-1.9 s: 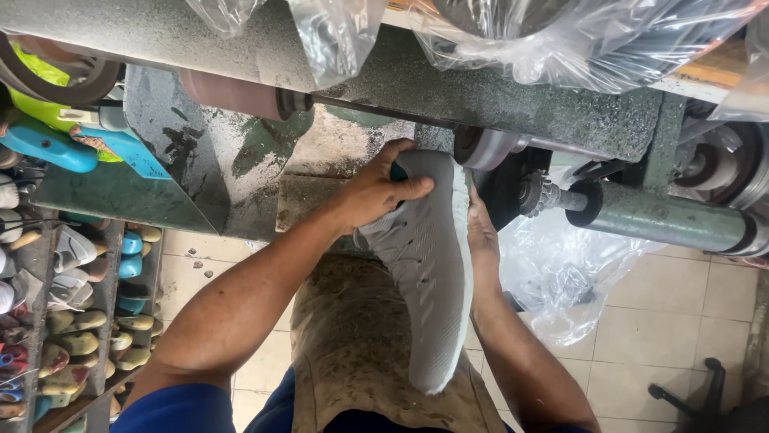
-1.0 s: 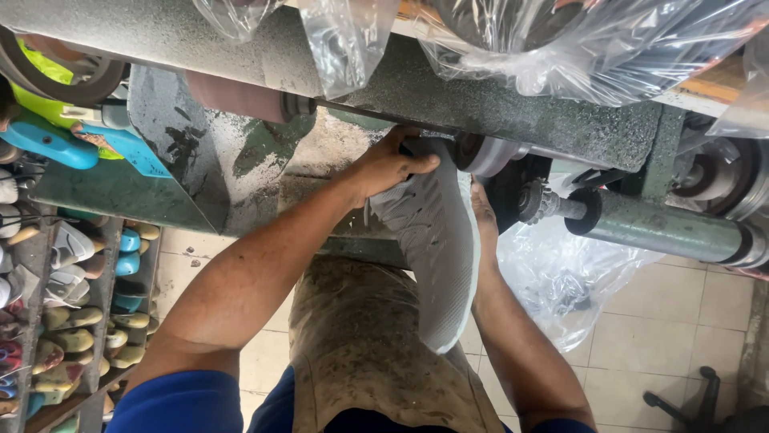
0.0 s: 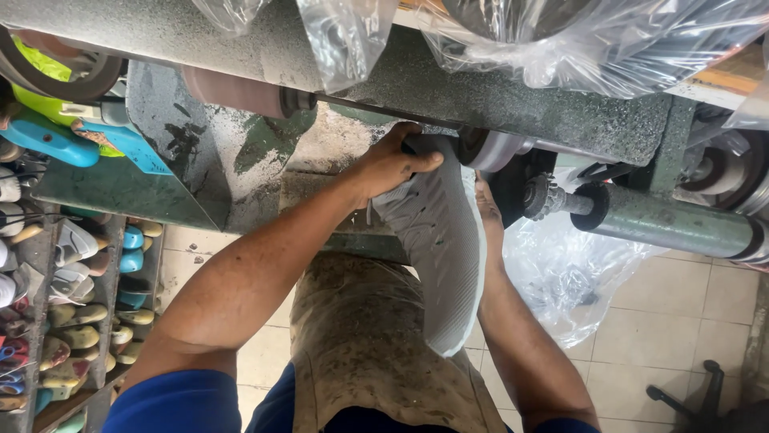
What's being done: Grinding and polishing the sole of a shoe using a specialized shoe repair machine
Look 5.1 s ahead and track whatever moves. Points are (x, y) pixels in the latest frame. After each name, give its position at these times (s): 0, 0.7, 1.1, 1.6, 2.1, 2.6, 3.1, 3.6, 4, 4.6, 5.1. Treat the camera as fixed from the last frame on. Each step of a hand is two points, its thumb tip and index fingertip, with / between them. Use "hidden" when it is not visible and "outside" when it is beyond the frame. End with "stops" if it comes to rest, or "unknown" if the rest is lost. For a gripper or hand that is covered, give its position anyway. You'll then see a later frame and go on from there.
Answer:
gray knit sneaker: (443, 241) (445, 246) (446, 222) (448, 225) (446, 224) (448, 229) (425, 293) (421, 259) (424, 248) (449, 225) (447, 227)
left hand: (450, 155)/(426, 132) (454, 164)/(428, 136) (451, 138)/(430, 121) (451, 142)/(428, 130) (451, 137)/(434, 123) (461, 150)/(433, 129) (421, 265)/(409, 201) (425, 245)/(420, 168) (432, 226)/(423, 154) (457, 176)/(437, 137) (449, 177)/(431, 140)
right hand: (474, 179)/(467, 163) (476, 190)/(470, 170) (473, 162)/(468, 143) (476, 165)/(471, 144) (474, 162)/(470, 139) (478, 173)/(474, 147) (470, 252)/(470, 214) (465, 226)/(477, 193) (472, 210)/(478, 180) (468, 172)/(465, 156) (464, 183)/(465, 167)

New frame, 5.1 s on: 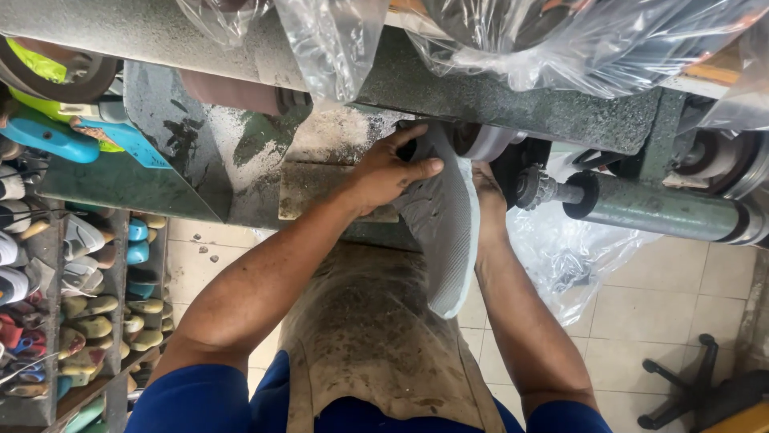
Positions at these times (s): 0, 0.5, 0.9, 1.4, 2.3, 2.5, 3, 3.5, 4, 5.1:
gray knit sneaker: (445, 216) (443, 194) (438, 229) (452, 223) (451, 200) (449, 195) (447, 220) (453, 219) (446, 203) (450, 197)
left hand: (446, 168)/(428, 131) (444, 137)/(430, 124) (441, 196)/(425, 150) (449, 181)/(434, 140) (447, 149)/(430, 120) (441, 145)/(428, 121) (444, 182)/(425, 143) (445, 183)/(425, 139) (439, 160)/(417, 123) (435, 159)/(415, 127)
right hand: (461, 173)/(462, 156) (461, 142)/(465, 128) (474, 211)/(476, 183) (487, 197)/(483, 171) (478, 165)/(470, 153) (474, 158)/(464, 152) (485, 195)/(477, 170) (413, 305)/(491, 230) (425, 273)/(487, 209) (442, 274)/(491, 195)

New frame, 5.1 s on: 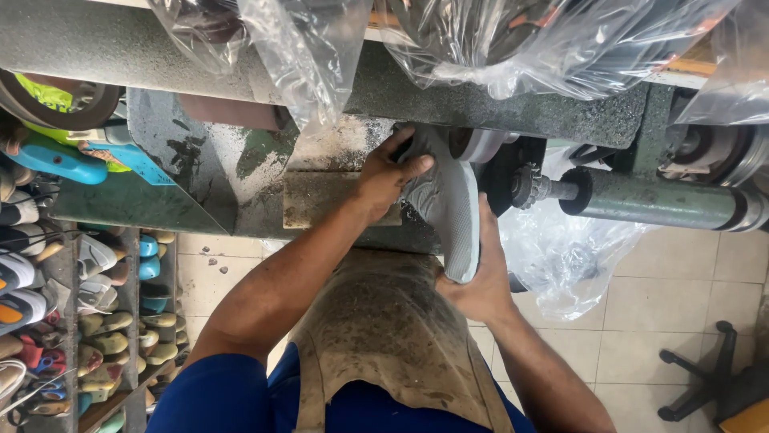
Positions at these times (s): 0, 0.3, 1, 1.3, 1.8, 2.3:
gray knit sneaker: (449, 197) (449, 198) (438, 175) (432, 169) (450, 188) (435, 172)
left hand: (433, 161)/(412, 130) (431, 162)/(411, 132) (417, 139)/(398, 131) (409, 134)/(390, 134) (431, 152)/(408, 138) (408, 142)/(394, 145)
right hand: (445, 274)/(488, 194) (447, 278)/(487, 195) (454, 227)/(465, 159) (449, 214)/(452, 158) (458, 256)/(480, 176) (447, 216)/(449, 165)

